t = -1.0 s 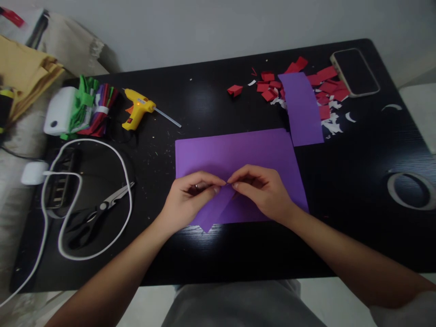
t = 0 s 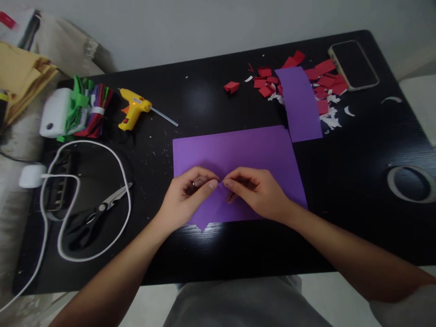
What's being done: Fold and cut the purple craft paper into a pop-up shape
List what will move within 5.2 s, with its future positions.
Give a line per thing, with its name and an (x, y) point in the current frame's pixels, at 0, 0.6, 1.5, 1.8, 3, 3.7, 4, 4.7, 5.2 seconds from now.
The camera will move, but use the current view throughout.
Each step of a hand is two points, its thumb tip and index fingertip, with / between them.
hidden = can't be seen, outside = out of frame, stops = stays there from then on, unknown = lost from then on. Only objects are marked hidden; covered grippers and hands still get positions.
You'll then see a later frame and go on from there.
small folded purple paper strip: (208, 205) (211, 205) (211, 209) (213, 212) (214, 206) (211, 207) (211, 208) (211, 174) (217, 173)
left hand: (218, 183)/(219, 183) (221, 183)/(215, 187) (220, 184)/(216, 188) (221, 186)/(217, 188) (222, 189)/(219, 185) (215, 181)/(214, 187) (215, 180)/(213, 188) (213, 177)/(204, 168) (217, 183)/(210, 171)
right hand: (221, 183)/(222, 187) (224, 181)/(225, 187) (223, 188)/(226, 187) (222, 187)/(226, 189) (221, 190)/(226, 186) (229, 190)/(225, 178) (228, 190)/(225, 180) (229, 179)/(226, 170) (227, 180)/(229, 166)

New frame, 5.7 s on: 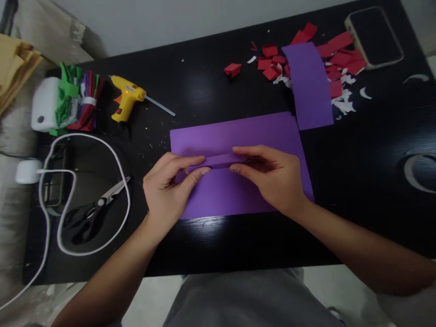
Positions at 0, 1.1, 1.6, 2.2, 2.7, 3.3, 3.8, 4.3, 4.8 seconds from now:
small folded purple paper strip: (218, 162) (217, 167) (218, 176) (215, 175) (216, 174) (217, 175) (218, 183) stops
left hand: (209, 170)/(206, 158) (219, 179)/(215, 172) (226, 191)/(225, 164) (222, 183)/(218, 174) (219, 178)/(217, 180) stops
right hand: (229, 167)/(231, 152) (229, 167)/(237, 152) (227, 172)/(232, 158) (231, 165)/(234, 158) (233, 160)/(234, 160) (230, 166)/(231, 159) (225, 177)/(224, 173) (223, 183)/(226, 174) (222, 182)/(225, 171)

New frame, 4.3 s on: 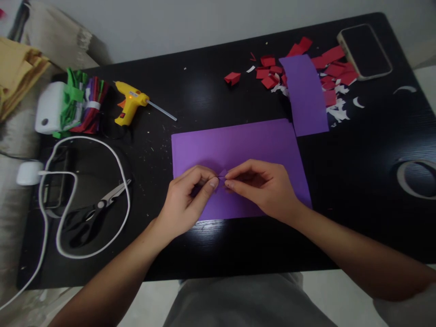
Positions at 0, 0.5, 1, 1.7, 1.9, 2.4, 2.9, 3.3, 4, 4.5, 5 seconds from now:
small folded purple paper strip: (217, 185) (218, 185) (213, 195) (218, 201) (218, 202) (220, 206) stops
right hand: (222, 187)/(225, 178) (222, 186)/(225, 175) (222, 186)/(223, 177) (225, 180)/(225, 181) (224, 179)/(226, 181) (222, 184)/(226, 184) (221, 184)/(225, 184) (225, 176)/(227, 186) (224, 181)/(225, 186) (222, 185)/(224, 186) (222, 185)/(224, 188)

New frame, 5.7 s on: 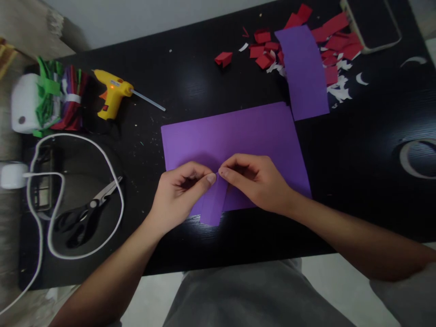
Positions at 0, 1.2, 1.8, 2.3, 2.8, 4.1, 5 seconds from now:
small folded purple paper strip: (213, 200) (216, 195) (214, 196) (210, 197) (209, 194) (230, 190) (217, 195)
left hand: (214, 177)/(213, 182) (220, 179)/(216, 183) (217, 177)/(217, 180) (214, 174)/(214, 177) (211, 172)/(211, 176) (212, 177)/(211, 177) (209, 169)/(210, 164)
right hand: (216, 175)/(218, 178) (222, 168)/(224, 172) (218, 170)/(220, 171) (214, 178)/(218, 176) (217, 172)/(219, 174) (218, 176)/(216, 173) (216, 176)/(222, 166)

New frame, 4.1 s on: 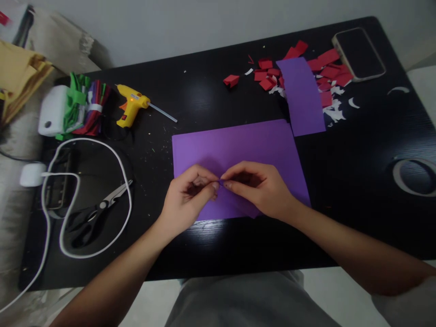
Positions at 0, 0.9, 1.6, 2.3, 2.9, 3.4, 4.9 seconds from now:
small folded purple paper strip: (235, 197) (222, 201) (216, 205) (220, 184) (220, 183) (220, 182) (217, 188)
left hand: (218, 184)/(217, 184) (216, 176)/(216, 172) (218, 184)/(215, 182) (221, 186)/(219, 178) (220, 184)/(221, 181) (220, 183)/(219, 179) (218, 176)/(211, 182)
right hand: (223, 184)/(222, 180) (223, 183)/(228, 174) (224, 185)/(223, 182) (224, 183)/(223, 177) (226, 180)/(223, 176) (226, 179)/(223, 176) (228, 182)/(221, 165)

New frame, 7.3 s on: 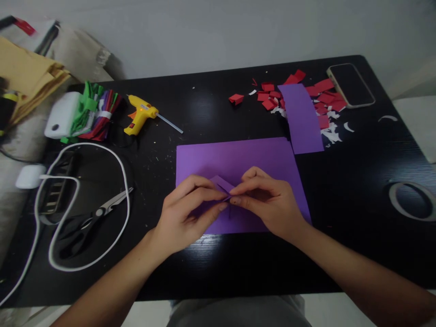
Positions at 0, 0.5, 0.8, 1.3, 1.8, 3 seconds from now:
small folded purple paper strip: (226, 191) (224, 190) (221, 179) (216, 181) (217, 179) (213, 181)
left hand: (222, 204)/(227, 198) (224, 208)/(228, 198) (214, 192)/(211, 169) (208, 182)/(189, 158) (218, 189)/(201, 181) (220, 195)/(208, 180)
right hand: (228, 200)/(231, 194) (230, 206)/(229, 191) (230, 196)/(230, 184) (227, 199)/(224, 183) (225, 200)/(228, 189) (224, 201)/(224, 195)

